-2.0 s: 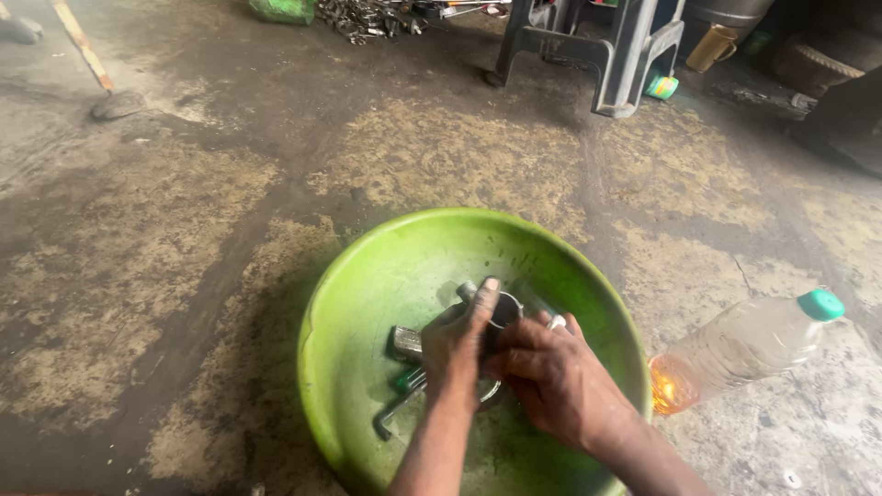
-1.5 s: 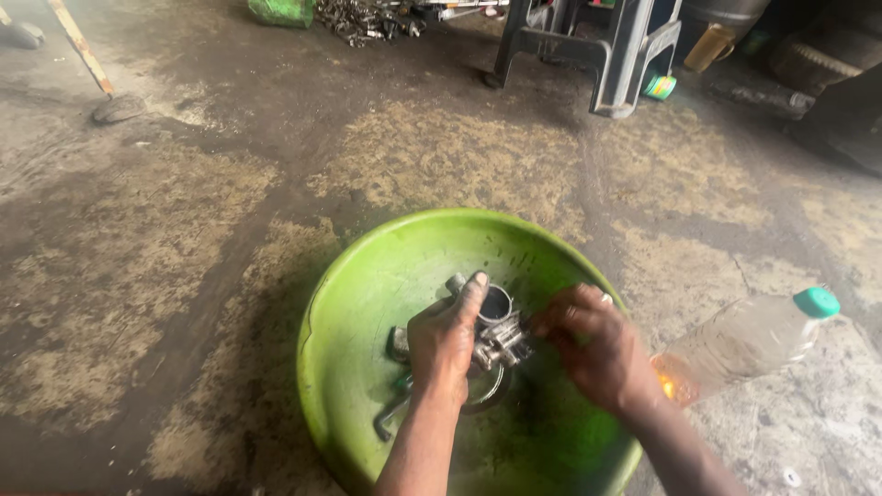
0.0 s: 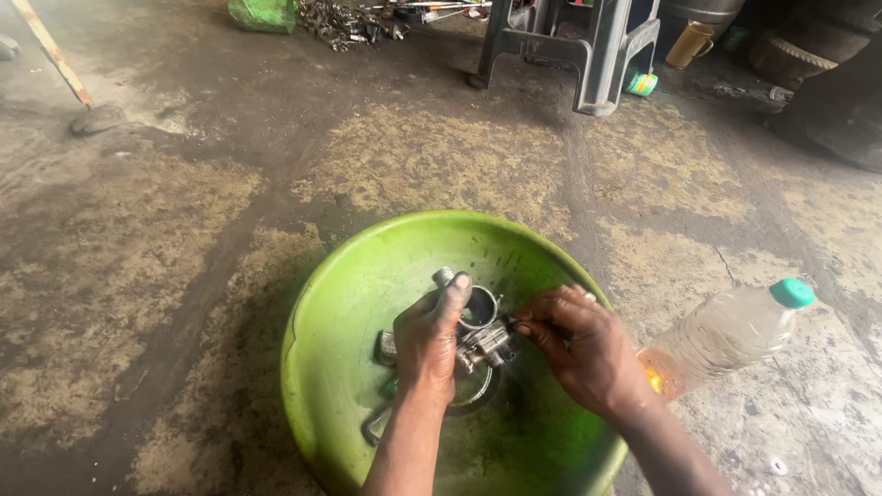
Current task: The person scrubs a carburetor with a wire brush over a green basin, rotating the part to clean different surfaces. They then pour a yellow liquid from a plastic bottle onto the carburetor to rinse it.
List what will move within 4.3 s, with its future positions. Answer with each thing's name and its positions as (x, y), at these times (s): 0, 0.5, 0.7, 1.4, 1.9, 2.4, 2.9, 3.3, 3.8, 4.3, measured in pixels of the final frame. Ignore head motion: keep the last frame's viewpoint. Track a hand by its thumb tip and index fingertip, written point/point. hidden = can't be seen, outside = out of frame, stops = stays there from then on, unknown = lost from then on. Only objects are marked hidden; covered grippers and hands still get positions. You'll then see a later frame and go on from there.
metal carburetor: (477, 328) (479, 323) (480, 318) (475, 322) (465, 328) (483, 337) (467, 334) (465, 340) (466, 337) (456, 333)
small dark wire brush: (518, 328) (522, 331) (520, 348) (513, 346) (535, 352) (497, 371) (491, 370) (501, 366) (501, 354) (497, 355)
left hand: (462, 287)/(465, 289) (471, 280)/(470, 281) (480, 290)/(474, 291) (475, 295)/(474, 291) (452, 280)/(458, 283) (486, 291)/(486, 302) (466, 287)/(468, 297) (463, 289)/(467, 297) (466, 283)/(444, 319) (450, 284)/(451, 289)
right hand: (536, 332)/(530, 321) (530, 329)/(528, 320) (523, 335)/(525, 346) (522, 340)/(529, 340) (534, 366)/(514, 343) (518, 380)/(505, 365) (515, 386)/(494, 364) (531, 387)/(507, 365) (532, 364)/(514, 343) (521, 369)/(497, 355)

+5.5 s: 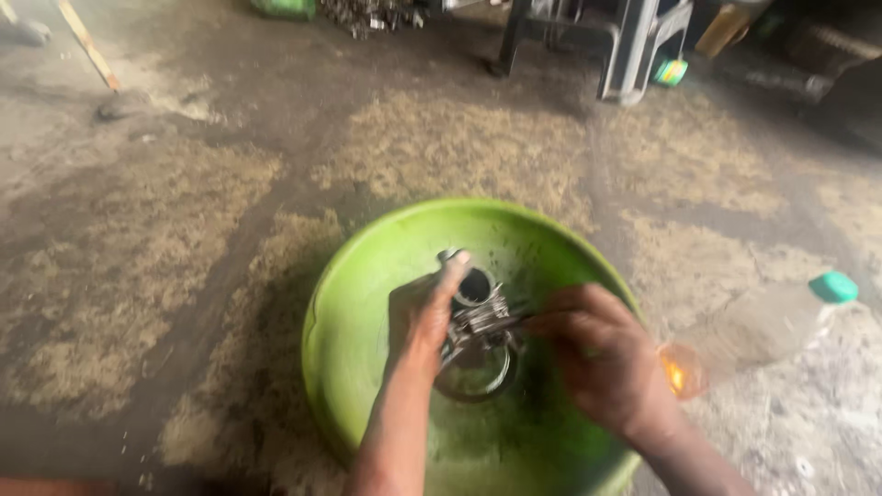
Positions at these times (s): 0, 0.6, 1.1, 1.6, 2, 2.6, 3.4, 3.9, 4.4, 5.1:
metal carburetor: (475, 309) (471, 277) (465, 290) (451, 291) (471, 294) (487, 287) (489, 285) (468, 292) (450, 263) (480, 277)
small dark wire brush: (521, 324) (514, 304) (507, 288) (514, 298) (520, 306) (529, 319) (520, 336) hidden hidden (516, 312)
left hand: (462, 258)/(464, 269) (441, 239)/(443, 280) (408, 257)/(438, 264) (394, 259)/(428, 268) (423, 264)/(458, 269) (476, 274)/(474, 265) (505, 290)/(484, 280) (453, 259)/(461, 262) (428, 262)/(418, 231) (473, 272)/(461, 259)
right hand: (557, 333)/(537, 319) (551, 322)/(543, 282) (523, 329)/(520, 282) (509, 363)/(497, 302) (526, 329)/(510, 282) (534, 316)/(535, 306) (525, 330)/(535, 352) (561, 291)/(566, 302) (464, 386)/(458, 372) (521, 331)/(520, 315)

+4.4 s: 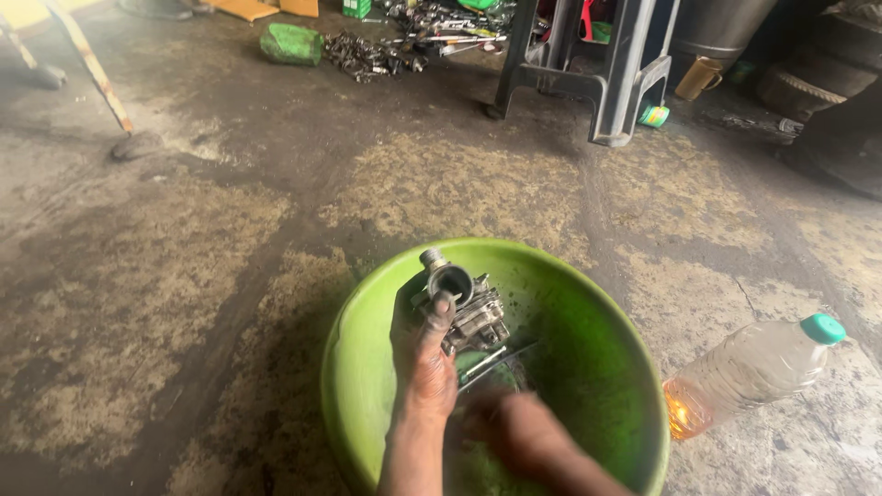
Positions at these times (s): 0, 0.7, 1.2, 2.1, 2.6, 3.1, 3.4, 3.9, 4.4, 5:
metal carburetor: (464, 306) (493, 318) (490, 327) (462, 307) (500, 317) (499, 317) (496, 316) (493, 312) (495, 316) (482, 313)
small dark wire brush: hidden (529, 353) (523, 362) (527, 354) (530, 349) (529, 347) (528, 345) (521, 347) (537, 345) (544, 332)
left hand: (446, 305)/(433, 274) (488, 315)/(473, 300) (500, 325)/(473, 304) (463, 309)/(460, 289) (513, 324)/(482, 298) (508, 319)/(475, 291) (501, 324)/(475, 297) (469, 317)/(492, 303) (460, 322)/(476, 295) (449, 321)/(469, 296)
right hand: (474, 427)/(468, 413) (534, 373)/(533, 357) (526, 390)/(527, 384) (504, 463)/(495, 455) (547, 358)/(542, 340) (547, 358)/(544, 342) (545, 359)/(542, 344) (539, 353)/(545, 351) (544, 352)/(551, 347) (559, 341)/(556, 327)

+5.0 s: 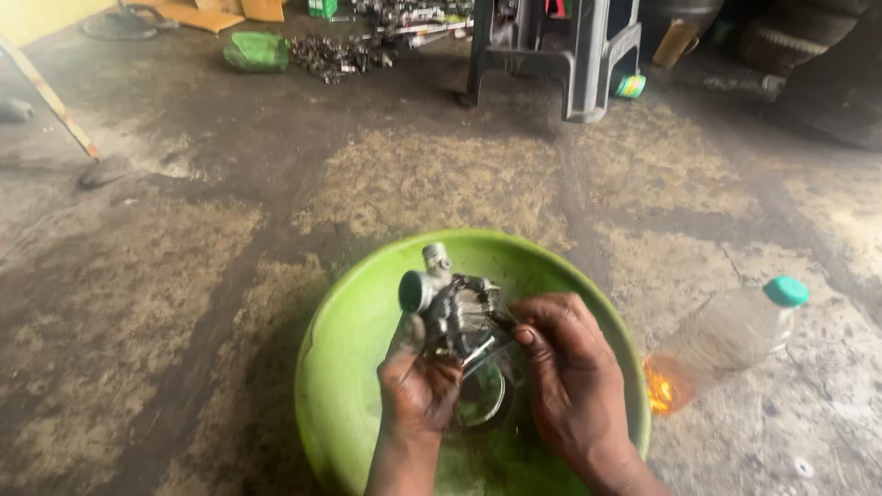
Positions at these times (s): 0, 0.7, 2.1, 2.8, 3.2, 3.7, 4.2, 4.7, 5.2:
metal carburetor: (449, 306) (447, 321) (457, 327) (421, 303) (419, 306) (457, 309) (460, 316) (470, 326) (458, 319)
small dark wire brush: (506, 321) hidden hidden hidden hidden (496, 340) (502, 344) (500, 358) hidden
left hand: (414, 318)/(436, 290) (400, 322)/(450, 308) (410, 317)/(458, 309) (409, 303)/(387, 271) (386, 302)/(387, 279) (463, 310)/(429, 287) (471, 315)/(433, 296) (483, 323)/(440, 303) (452, 320)/(426, 315)
right hand: (522, 329)/(517, 314) (457, 395)/(448, 358) (468, 382)/(460, 359) (508, 428)/(497, 399) (504, 436)/(495, 404) (516, 351)/(512, 327) (528, 352)/(523, 349) (509, 359)/(515, 365) (482, 382)/(485, 376)

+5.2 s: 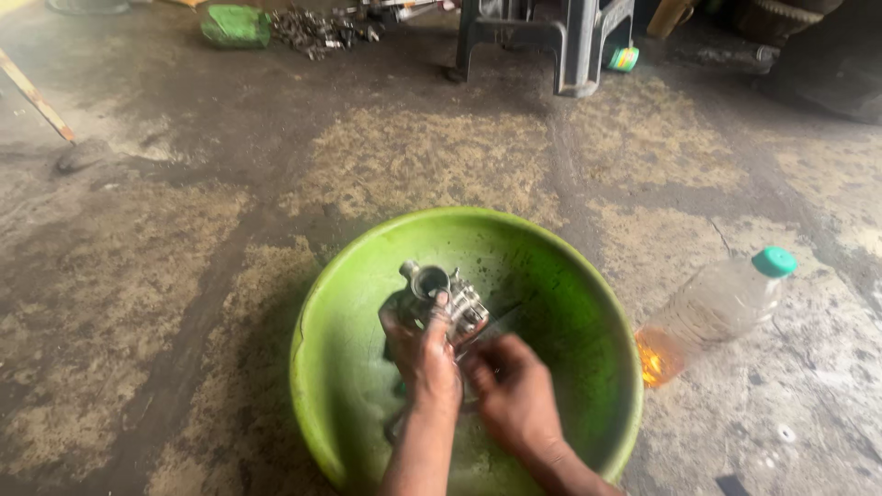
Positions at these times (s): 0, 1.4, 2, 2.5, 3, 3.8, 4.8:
small dark wire brush: hidden (507, 306) (505, 314) (483, 308) (473, 325) (475, 314) (501, 330)
left hand: (442, 299)/(416, 295) (444, 296)/(413, 302) (434, 295)/(409, 300) (431, 295)/(406, 294) (444, 290)/(408, 296) (462, 286)/(392, 290) (446, 288)/(416, 294)
right hand: (472, 360)/(475, 354) (518, 316)/(517, 304) (517, 318)/(523, 311) (483, 321)/(493, 318) (473, 338)/(470, 325) (485, 331)/(480, 316) (527, 311)/(529, 295)

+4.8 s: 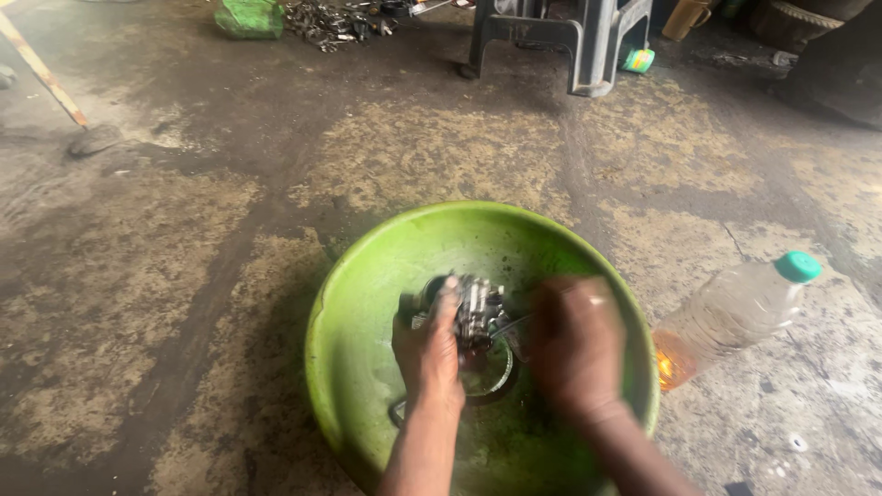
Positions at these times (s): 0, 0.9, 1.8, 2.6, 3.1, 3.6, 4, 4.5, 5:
metal carburetor: (459, 307) (452, 286) (426, 291) (450, 309) (448, 312) (448, 303) (468, 312) stops
small dark wire brush: (511, 325) (479, 317) hidden (490, 316) (487, 299) (470, 309) (507, 322) (502, 326) (494, 309)
left hand: (458, 281)/(425, 287) (455, 276)/(409, 272) (374, 273)/(401, 260) (407, 310)/(453, 289) (421, 290)/(478, 276) (440, 305)/(474, 291) (446, 289)/(447, 273) (430, 283)/(436, 271) (443, 292)/(435, 268)
right hand: (538, 307)/(541, 291) (504, 334)/(498, 322) (502, 400)/(492, 379) (493, 339)/(478, 315) (491, 318)/(489, 300) (489, 322)/(481, 302) (503, 339)/(502, 332) (511, 342)/(505, 329) (502, 325)/(500, 315)

